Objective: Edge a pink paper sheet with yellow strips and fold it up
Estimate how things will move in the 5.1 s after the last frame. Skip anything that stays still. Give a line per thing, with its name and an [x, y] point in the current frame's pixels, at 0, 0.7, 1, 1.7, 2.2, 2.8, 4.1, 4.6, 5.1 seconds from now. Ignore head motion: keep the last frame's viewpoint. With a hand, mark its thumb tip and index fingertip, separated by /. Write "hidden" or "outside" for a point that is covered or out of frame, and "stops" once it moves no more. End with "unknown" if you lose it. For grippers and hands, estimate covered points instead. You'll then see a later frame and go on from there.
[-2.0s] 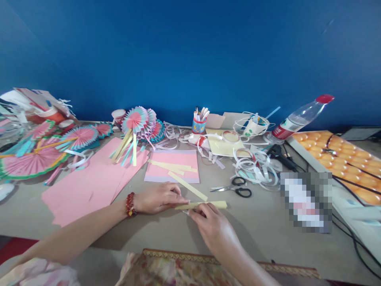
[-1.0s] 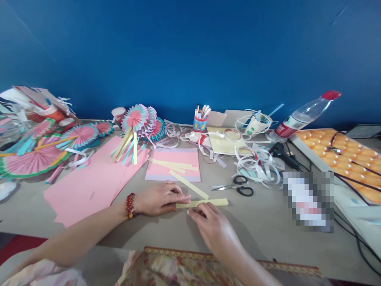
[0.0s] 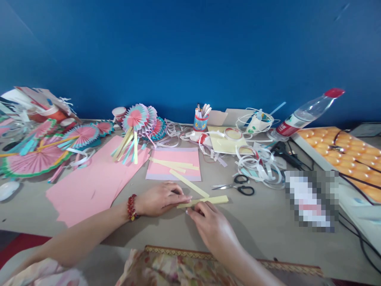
craft knife: [189, 212] [188, 225] [236, 208] [239, 207] [239, 207] [237, 206] [237, 204] [237, 205] [215, 212]
folded yellow paper: [202, 202] [202, 201] [200, 201] [198, 205] [196, 206] [196, 206] [196, 220] [180, 192] [180, 195]
yellow paper strip: [189, 184] [189, 184] [189, 184] [189, 184] [189, 184] [189, 184] [195, 181] [200, 179] [201, 178]
yellow paper strip: hidden hidden hidden [199, 203] [180, 185] [176, 184] [179, 176] [193, 175] [194, 175]
left hand: [179, 203]/[193, 198] [175, 204]/[192, 202] [182, 212]/[188, 196] [181, 195]/[178, 200] [170, 168]/[173, 166] [181, 195]/[184, 188] [200, 214]/[196, 200] [185, 196]/[198, 191] [193, 201]/[194, 202]
right hand: [198, 216]/[188, 212] [196, 228]/[188, 230] [240, 211]/[232, 202] [243, 210]/[237, 202] [242, 209]/[237, 201] [242, 210]/[236, 201] [240, 208]/[234, 200] [241, 210]/[235, 201] [226, 218]/[213, 211]

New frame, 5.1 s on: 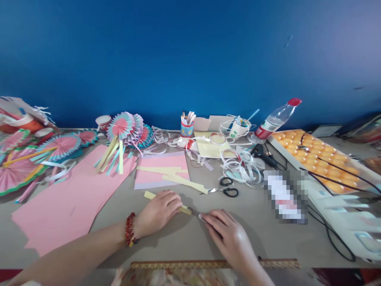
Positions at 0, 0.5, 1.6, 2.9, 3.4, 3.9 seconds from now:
craft knife: [202, 217] [200, 217] [199, 220] [190, 218] [183, 217] [182, 216]
left hand: [181, 208]/[182, 208] [181, 222]/[190, 207] [180, 249]/[192, 208] unknown
right hand: [212, 222]/[200, 216] [210, 221]/[198, 216] [209, 225]/[197, 221] [197, 226]/[187, 219] [189, 224]/[181, 218] [188, 223]/[180, 217]

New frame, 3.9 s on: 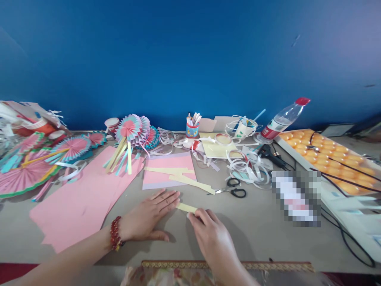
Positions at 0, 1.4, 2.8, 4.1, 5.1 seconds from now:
craft knife: [190, 216] [197, 209] [181, 210] [176, 211] [174, 214]
right hand: [196, 223]/[188, 217] [204, 215]/[197, 213] [188, 216]/[181, 214] [184, 217]/[174, 211] [182, 219]/[173, 215]

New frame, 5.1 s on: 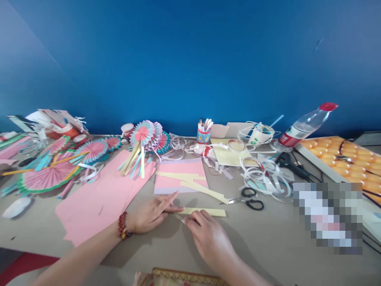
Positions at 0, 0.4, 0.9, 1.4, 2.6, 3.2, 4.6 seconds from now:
craft knife: [185, 222] [195, 240] [248, 220] [248, 220] [249, 221] [247, 220] [225, 224]
folded yellow paper: [200, 211] [198, 210] [195, 209] [195, 210] [198, 215] [187, 241] [188, 209]
yellow paper strip: hidden hidden [194, 207] [190, 207] [182, 172] stops
left hand: [168, 214]/[178, 193] [169, 216]/[182, 203] [181, 207]/[179, 208] [178, 186]/[176, 191] [194, 214]/[196, 215] [187, 231]/[191, 237] [194, 213]/[205, 211]
right hand: [193, 228]/[185, 223] [207, 245]/[196, 242] [251, 221]/[244, 213] [251, 223]/[243, 214] [251, 222]/[243, 213] [250, 222]/[242, 214] [238, 231]/[223, 224]

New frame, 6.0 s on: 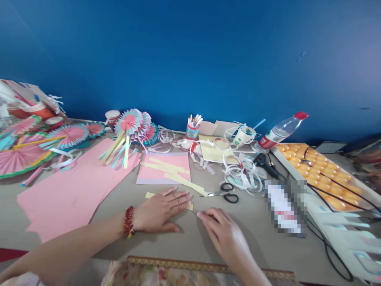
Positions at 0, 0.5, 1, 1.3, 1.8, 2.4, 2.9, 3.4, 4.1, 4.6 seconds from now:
craft knife: [199, 214] [199, 215] [196, 216] [194, 214] [192, 214] [185, 213] [185, 213] [178, 211] [173, 209] [167, 207]
left hand: [180, 232]/[193, 205] [180, 236]/[194, 205] [179, 237]/[194, 206] [179, 236]/[194, 205] [170, 239]/[186, 205] [171, 239]/[186, 205] [159, 233]/[175, 200] unknown
right hand: [208, 220]/[198, 215] [209, 221]/[198, 214] [204, 223]/[194, 215] [202, 222]/[192, 214] [201, 221]/[191, 214] [192, 219]/[184, 212] [191, 218]/[183, 213] [184, 218]/[177, 211] [180, 216]/[172, 210] [173, 214]/[167, 209]

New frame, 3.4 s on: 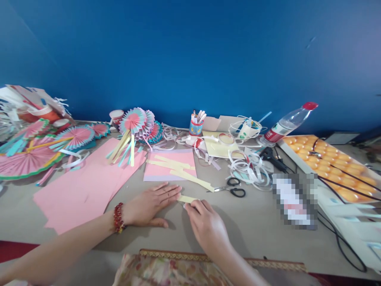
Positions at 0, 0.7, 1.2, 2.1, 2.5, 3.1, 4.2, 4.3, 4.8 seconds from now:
craft knife: [186, 207] [181, 205] [175, 203] [187, 204] [181, 205] [177, 205] [174, 206] [170, 209] [198, 220]
folded yellow paper: [176, 197] [173, 196] [178, 196] [187, 196] stops
right hand: [192, 213]/[185, 207] [188, 211]/[180, 205] [181, 210]/[175, 205] [195, 211]/[187, 205] [188, 212]/[180, 205] [185, 211]/[178, 207] [180, 213]/[172, 207] [177, 215]/[169, 209] [208, 225]/[196, 220]

